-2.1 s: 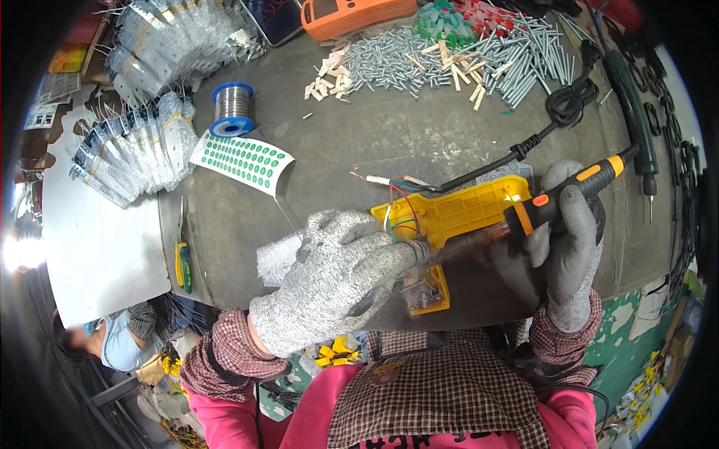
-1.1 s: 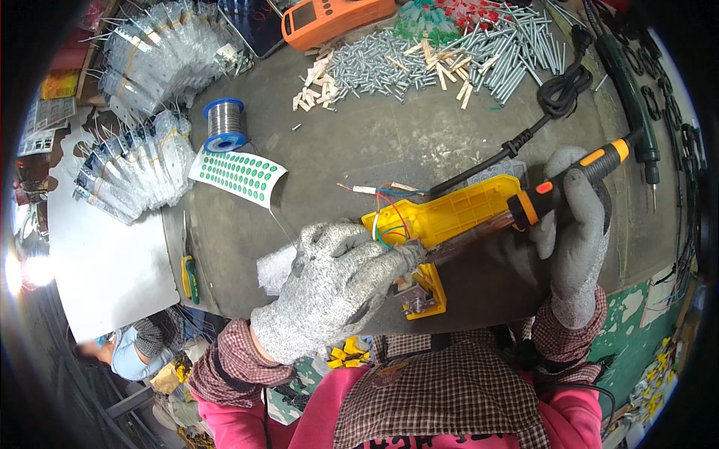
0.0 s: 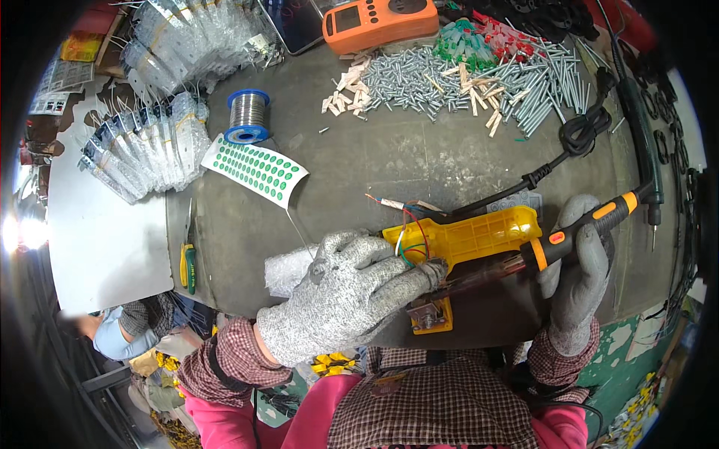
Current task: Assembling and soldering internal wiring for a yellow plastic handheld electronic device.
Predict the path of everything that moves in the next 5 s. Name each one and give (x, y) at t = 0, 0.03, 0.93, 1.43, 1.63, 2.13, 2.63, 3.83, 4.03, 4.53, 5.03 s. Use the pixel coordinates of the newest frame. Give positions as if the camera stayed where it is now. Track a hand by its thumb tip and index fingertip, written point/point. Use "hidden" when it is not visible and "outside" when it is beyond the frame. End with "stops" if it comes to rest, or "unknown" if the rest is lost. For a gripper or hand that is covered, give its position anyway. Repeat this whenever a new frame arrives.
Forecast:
strand of solder wire: (299, 232) (299, 231) (299, 227) (295, 222) (296, 224) (297, 227) (297, 227) (306, 224) (307, 223) (311, 219) (284, 230)
left hand: (392, 302)/(433, 267) (392, 302)/(433, 266) (392, 300)/(429, 263) (378, 297)/(416, 264) (355, 197)/(353, 165) (431, 272)/(443, 255) (393, 298)/(415, 281) (374, 305)/(380, 294) (379, 307)/(386, 292) (382, 301)/(396, 291) (349, 292)/(338, 259)
right hand: (589, 220)/(560, 218) (588, 220)/(559, 218) (585, 219)/(561, 211) (585, 214)/(558, 208) (587, 218)/(560, 210) (578, 217)/(554, 209) (600, 218)/(574, 212) (584, 212)/(555, 197) stops

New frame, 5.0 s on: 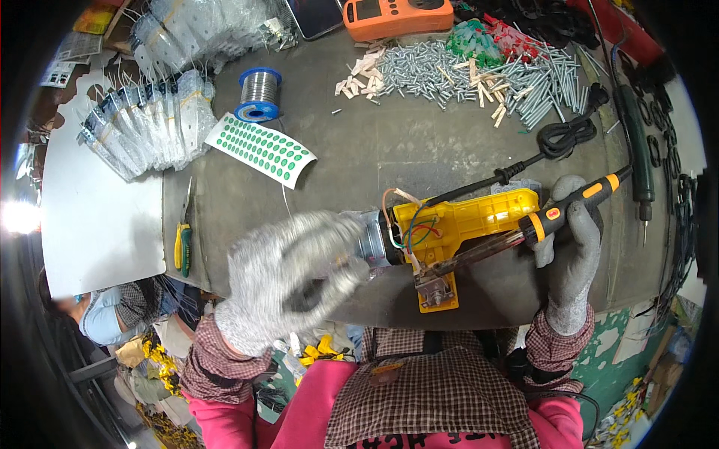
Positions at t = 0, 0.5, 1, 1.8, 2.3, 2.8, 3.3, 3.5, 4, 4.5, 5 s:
black and orange soldering iron: (553, 218) (546, 217) (543, 209) (542, 202) (615, 203) (500, 4) (482, 5) stops
left hand: (359, 270)/(351, 236) (406, 274)/(429, 231) (401, 280)/(431, 249) (406, 287)/(434, 253) (419, 289)/(440, 256) (397, 282)/(433, 252) (407, 283)/(443, 252) (401, 283)/(439, 255) (389, 284)/(436, 254) (393, 283)/(433, 251) (377, 283)/(403, 267)
right hand: (579, 199)/(551, 190) (569, 198)/(547, 189) (566, 187)/(542, 184) (571, 174)/(549, 186) (632, 191)/(615, 172) (480, 10)/outside (528, 259)/(514, 231) (459, 301)/(452, 278) (448, 305)/(436, 287) (446, 306)/(433, 291) (445, 306)/(439, 296)

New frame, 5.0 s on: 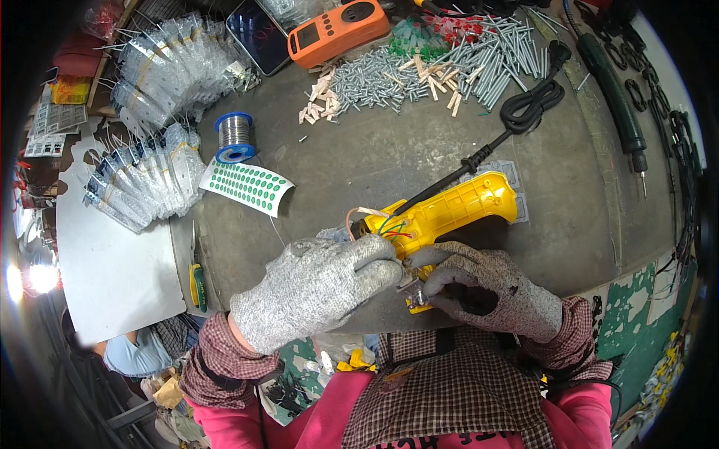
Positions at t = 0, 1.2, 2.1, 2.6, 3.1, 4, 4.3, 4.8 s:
bundled black power cord with plug: (531, 107) (531, 107) (531, 107) (531, 107) (526, 91) (519, 92) (525, 93) (440, 20)
left hand: (365, 291)/(386, 272) (379, 289)/(389, 271) (378, 288)/(383, 272) (363, 205)/(375, 172) (372, 250)/(364, 221) (417, 312)/(427, 272) (425, 315)/(421, 270) (415, 310)/(427, 276)
right hand: (435, 304)/(426, 295) (436, 311)/(435, 305) (437, 317)/(420, 299) (465, 188)/(443, 158) (437, 219)/(435, 210) (456, 311)/(438, 294) (559, 49)/(573, 34) outside

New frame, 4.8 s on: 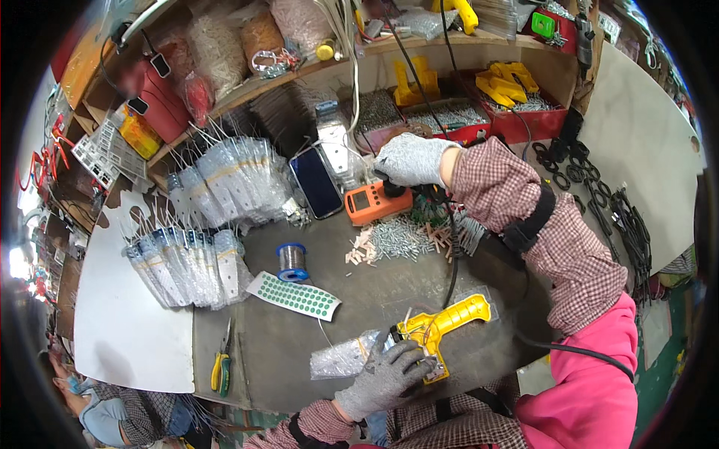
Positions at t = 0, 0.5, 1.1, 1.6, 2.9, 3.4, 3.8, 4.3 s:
bundled black power cord with plug: (440, 198) (436, 217) (437, 251) (441, 244) (443, 199) (513, 245) (527, 258) (532, 259)
left hand: (423, 390)/(432, 363) (422, 384)/(425, 360) (423, 381)/(412, 370) (404, 364)/(417, 337) (392, 374)/(387, 324) (443, 363)/(449, 330) (454, 351)/(457, 321) (450, 346)/(460, 319)
right hand: (393, 175)/(384, 168) (383, 178)/(378, 175) (375, 177)/(375, 171) (367, 183)/(365, 172) (394, 172)/(395, 144) (509, 301)/(485, 285) (493, 305)/(481, 294) (474, 306)/(469, 293)

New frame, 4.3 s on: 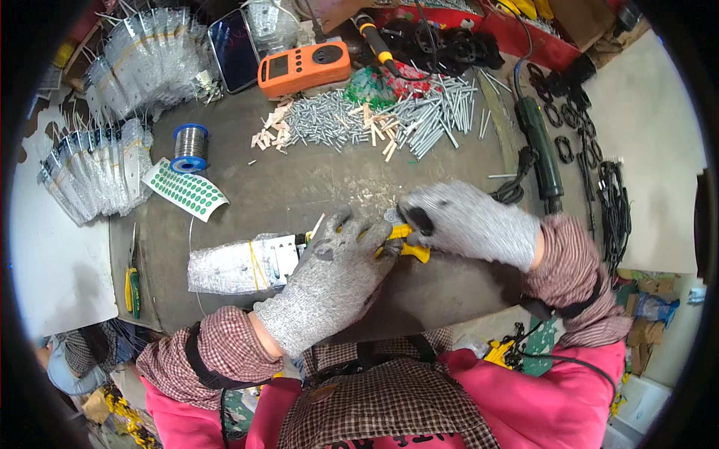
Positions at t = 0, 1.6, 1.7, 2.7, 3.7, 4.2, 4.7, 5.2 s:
yellow device body with bubble-wrapped metal plate: (343, 247) (343, 241) (331, 241) hidden hidden (325, 265) (358, 242) (360, 237)
yellow plastic housing cover: hidden hidden hidden hidden outside (573, 5) (541, 165) (449, 252)
yellow plastic housing cover: outside outside outside (527, 1) (529, 68) stops
yellow plastic housing cover: hidden hidden hidden (558, 20) (570, 97) stops
left hand: (376, 279)/(395, 246) (328, 310)/(343, 274) (329, 314)/(339, 276) (345, 312)/(340, 288) (321, 335)/(322, 306) (333, 340)/(325, 295) (351, 332)/(345, 292) (351, 323)/(347, 289)
right hand: (417, 231)/(414, 212) (348, 262)/(336, 254) (344, 264)/(333, 258) (517, 38)/(510, 3) (521, 6)/(528, 1) (560, 11)/(568, 1) (561, 184)/(566, 170) (403, 268)/(385, 231)

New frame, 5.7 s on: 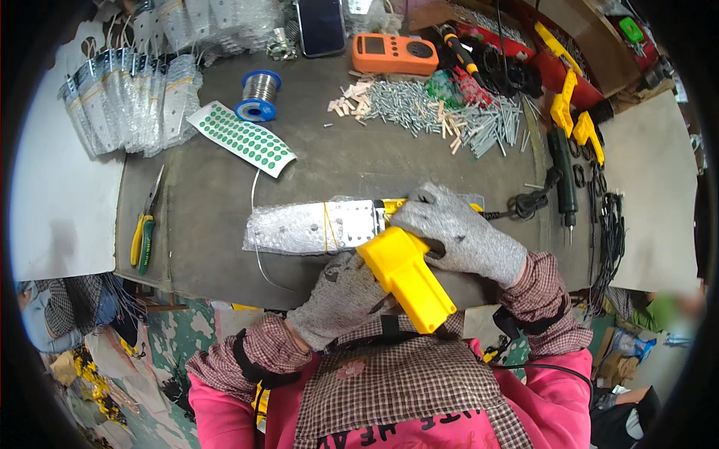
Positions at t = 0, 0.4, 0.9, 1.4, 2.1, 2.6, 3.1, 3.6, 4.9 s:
yellow plastic housing cover: (404, 269) (571, 209) (538, 205) (464, 222) (412, 227) (417, 233) (412, 225) stops
left hand: (393, 295)/(399, 264) (399, 296)/(406, 269) (396, 294)/(401, 271) (397, 295)/(403, 268) (389, 295)/(410, 242) (442, 217)/(448, 167) (387, 102)/(384, 87) (371, 240)/(383, 228) (329, 143)/(337, 122)
right hand: (420, 251)/(395, 219) (538, 203)/(533, 173) (498, 197)/(499, 182) (456, 218)/(462, 178) (428, 255)/(424, 191) (440, 193)/(440, 185) (401, 102)/(409, 95) (409, 90)/(414, 82) (411, 137)/(406, 127)

